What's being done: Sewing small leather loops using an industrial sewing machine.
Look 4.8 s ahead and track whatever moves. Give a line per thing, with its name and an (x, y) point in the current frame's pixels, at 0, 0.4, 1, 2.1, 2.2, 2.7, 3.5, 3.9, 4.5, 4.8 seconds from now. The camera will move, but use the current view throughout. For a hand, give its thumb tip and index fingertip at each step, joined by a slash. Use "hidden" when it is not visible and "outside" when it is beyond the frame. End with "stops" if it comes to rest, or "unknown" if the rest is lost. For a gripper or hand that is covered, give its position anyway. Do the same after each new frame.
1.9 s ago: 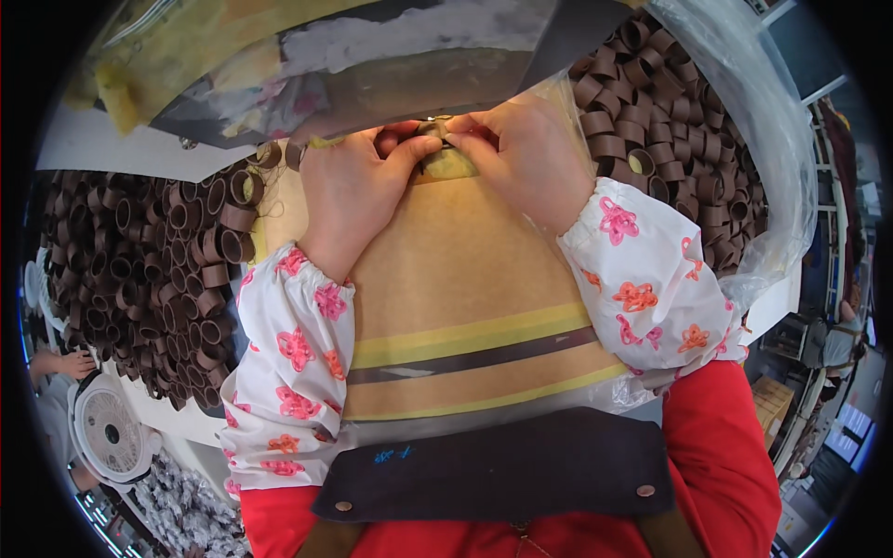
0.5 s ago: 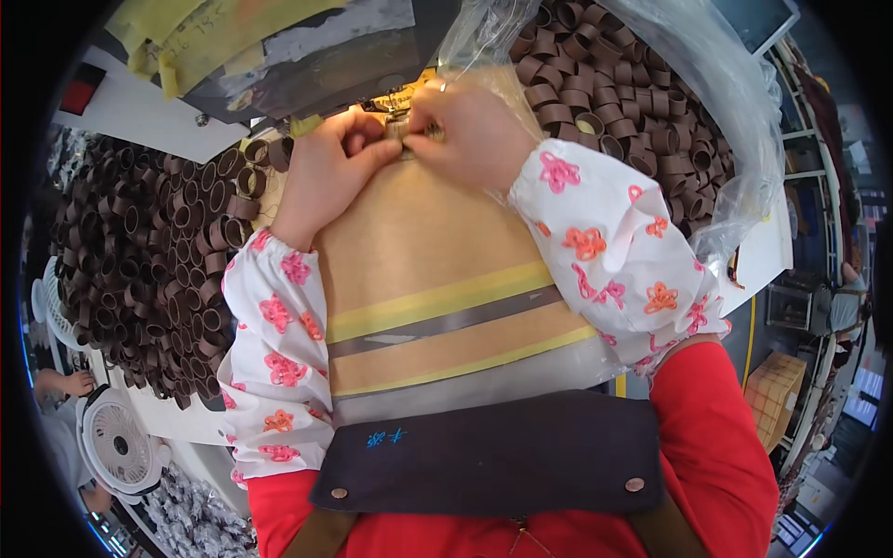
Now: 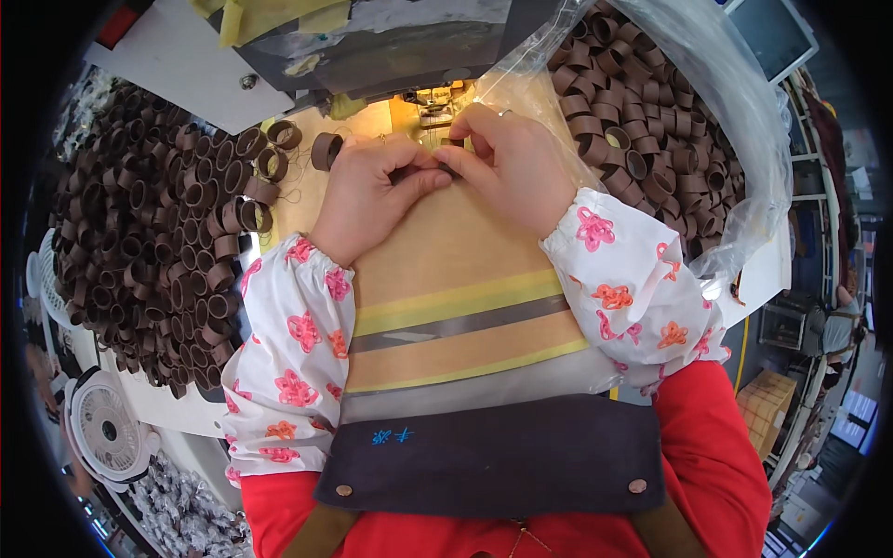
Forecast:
brown leather loop: (441, 167) (436, 148) (431, 124) (422, 121) (432, 120) (423, 118) (307, 136) stops
left hand: (446, 178)/(426, 172) (433, 151)/(433, 155) (425, 138)/(411, 126) (420, 127)/(398, 127) (423, 122)/(404, 122) (418, 123)/(389, 128) (409, 147)/(397, 102) (415, 133)/(404, 113) (430, 139)/(414, 124) (429, 129)/(410, 122)
right hand: (453, 156)/(467, 148) (434, 222)/(424, 213) (453, 130)/(446, 116) (446, 123)/(454, 115) (451, 119)/(460, 112) (443, 121)/(452, 111) (679, 115)/(679, 99) (460, 151)/(457, 129) (457, 139)/(458, 125) (455, 121)/(454, 114)

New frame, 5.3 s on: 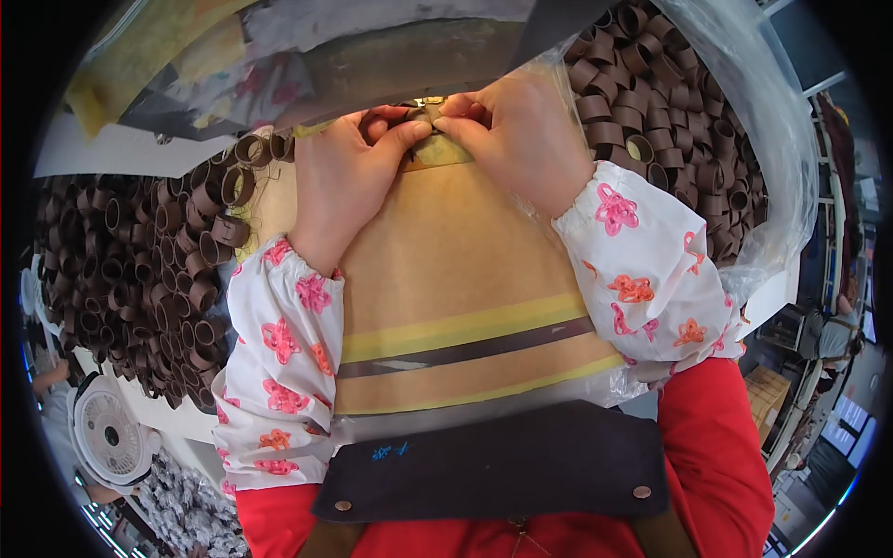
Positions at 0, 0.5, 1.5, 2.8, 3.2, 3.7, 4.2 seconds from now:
brown leather loop: (424, 119) (433, 119) (318, 155) hidden hidden hidden hidden
brown leather loop: hidden hidden (456, 144) (428, 125) (433, 120) (418, 122) (393, 116)
left hand: (421, 127)/(396, 124) (419, 125)/(398, 121) (461, 182)/(435, 175) (413, 135)/(389, 138) (419, 126)/(393, 127) (410, 130)/(389, 127) (402, 134)/(375, 142)
right hand: (445, 118)/(458, 111) (446, 117)/(457, 112) (453, 164)/(450, 149) (459, 126)/(468, 122) (452, 121)/(461, 112) (447, 124)/(452, 116) (428, 133)/(442, 120)

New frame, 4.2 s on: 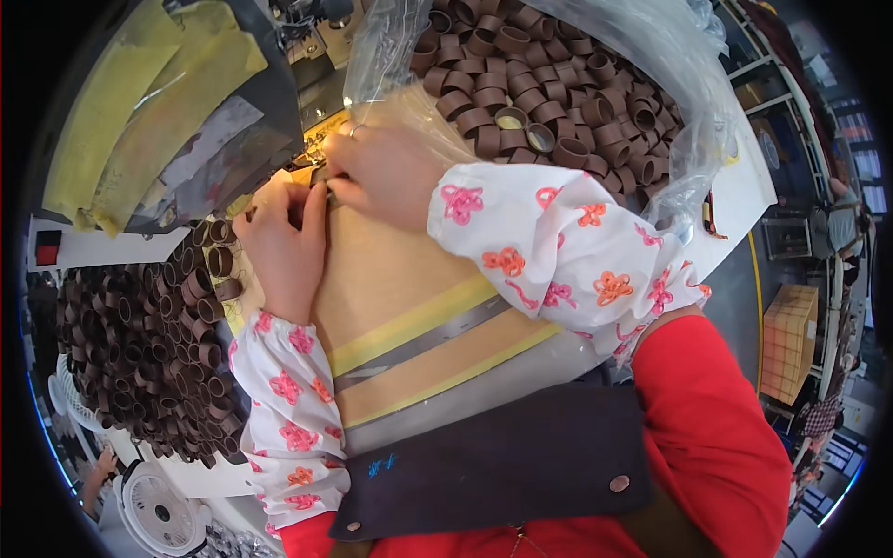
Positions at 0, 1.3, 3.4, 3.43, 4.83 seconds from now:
brown leather loop: (320, 176) (241, 221) (241, 221) (241, 221) hidden
brown leather loop: hidden (345, 194) (333, 169) (333, 169) (257, 224)
left hand: (320, 189)/(305, 202) (319, 207)/(299, 178) (338, 176)/(319, 183) (337, 177)/(319, 183) (355, 206)/(341, 207)
right hand: (339, 181)/(346, 167) (351, 188)/(340, 177) (347, 161)/(360, 150) (348, 162)/(361, 151) (353, 190)/(351, 184)

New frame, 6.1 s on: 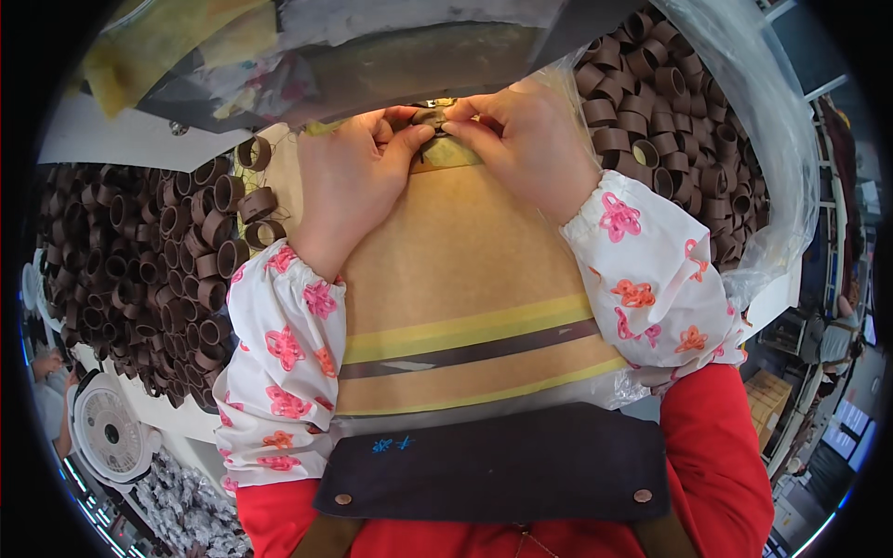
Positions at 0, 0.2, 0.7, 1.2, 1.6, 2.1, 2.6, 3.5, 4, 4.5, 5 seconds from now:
brown leather loop: (430, 120) (432, 123) (430, 122) (426, 120) (315, 177) (315, 177) hidden hidden hidden hidden hidden
brown leather loop: hidden hidden hidden hidden hidden (589, 90) (445, 134) (432, 123) (427, 123) (411, 134) (413, 148)
left hand: (422, 130)/(404, 125) (421, 130)/(399, 125) (417, 128)/(400, 122) (417, 133)/(391, 142) (283, 203)/(277, 209) (412, 147)/(393, 108) (440, 153)/(418, 139) (423, 131)/(408, 123) (416, 132)/(401, 122) (413, 135)/(393, 140) (427, 190)/(399, 184)
right hand: (453, 122)/(456, 113) (454, 123)/(461, 113) (449, 126)/(460, 116) (440, 135)/(457, 116) (645, 75)/(646, 62) (593, 84)/(598, 70) (455, 139)/(454, 114) (453, 122)/(458, 117) (451, 123)/(461, 115) (448, 133)/(457, 127) (436, 171)/(448, 153)

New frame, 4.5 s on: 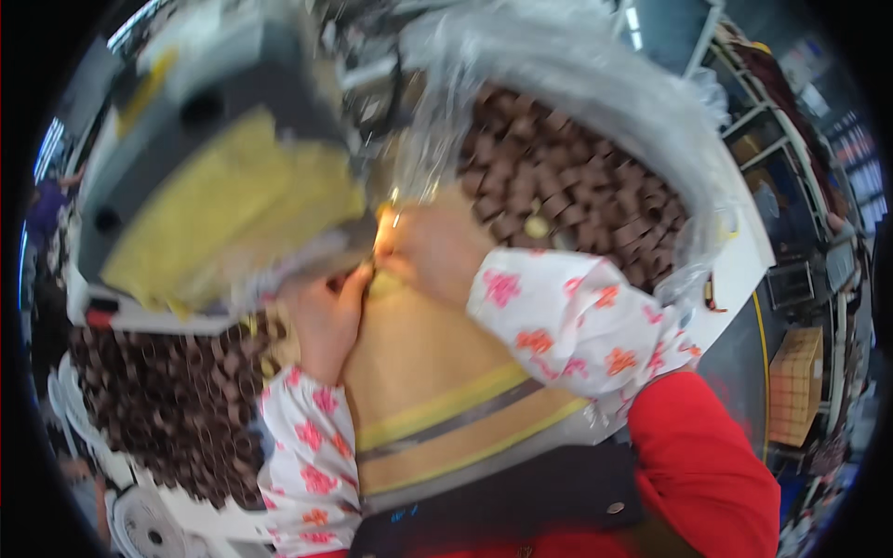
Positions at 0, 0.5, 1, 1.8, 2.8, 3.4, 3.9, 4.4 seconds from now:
brown leather loop: hidden hidden hidden (383, 254) (376, 254) (385, 258) (297, 296) (297, 296)
left hand: (374, 262)/(361, 268) (394, 303)/(372, 302) (370, 281)/(373, 284) (381, 262)/(368, 254) (372, 260)/(360, 263) (381, 263)/(363, 273) (300, 325)/(291, 340) (378, 280)/(369, 249)
right hand: (398, 256)/(403, 249) (395, 288)/(401, 272) (396, 300)/(392, 296) (405, 251)/(400, 240) (396, 249)/(402, 242) (397, 252)/(405, 249) (389, 320)/(391, 303) (542, 146)/(539, 134)

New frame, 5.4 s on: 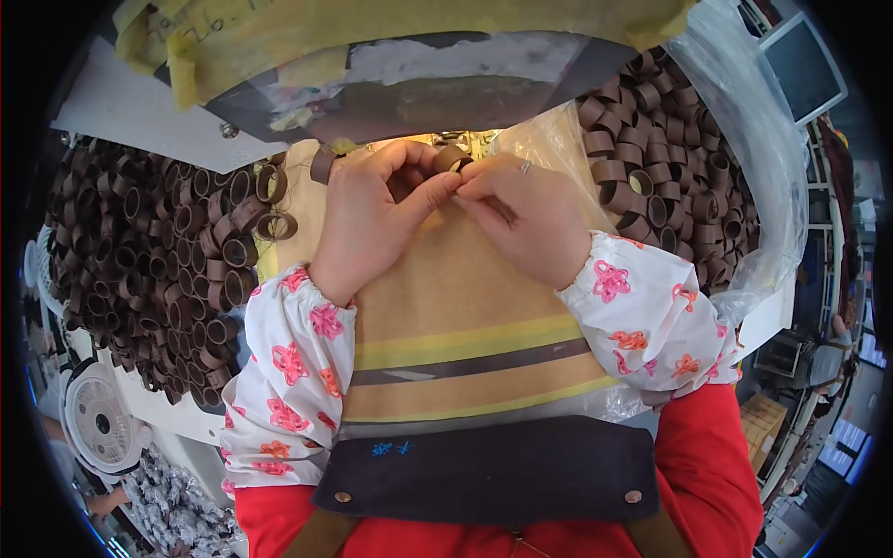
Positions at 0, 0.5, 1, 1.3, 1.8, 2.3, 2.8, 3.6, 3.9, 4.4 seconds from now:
brown leather loop: (451, 160) (452, 166) (443, 147) (444, 142) (449, 142) (437, 148) (436, 139) (333, 158) (333, 156) hidden
brown leather loop: hidden hidden hidden hidden hidden hidden hidden (429, 215) (441, 160) (444, 144)
left hand: (449, 179)/(432, 169) (445, 180)/(427, 162) (439, 158)/(417, 148) (442, 153)/(420, 146) (445, 153)/(418, 155) (431, 152)/(412, 152) (436, 156)/(408, 149) (394, 177)/(393, 179) (426, 176)/(415, 160) (432, 153)/(406, 152)
right hand: (473, 199)/(469, 190) (477, 180)/(480, 170) (471, 153)/(480, 147) (473, 151)/(481, 145) (467, 147)/(476, 135) (459, 147)/(465, 138) (459, 157)/(467, 148) (441, 226)/(423, 216) (463, 168)/(451, 154) (471, 152)/(479, 145)

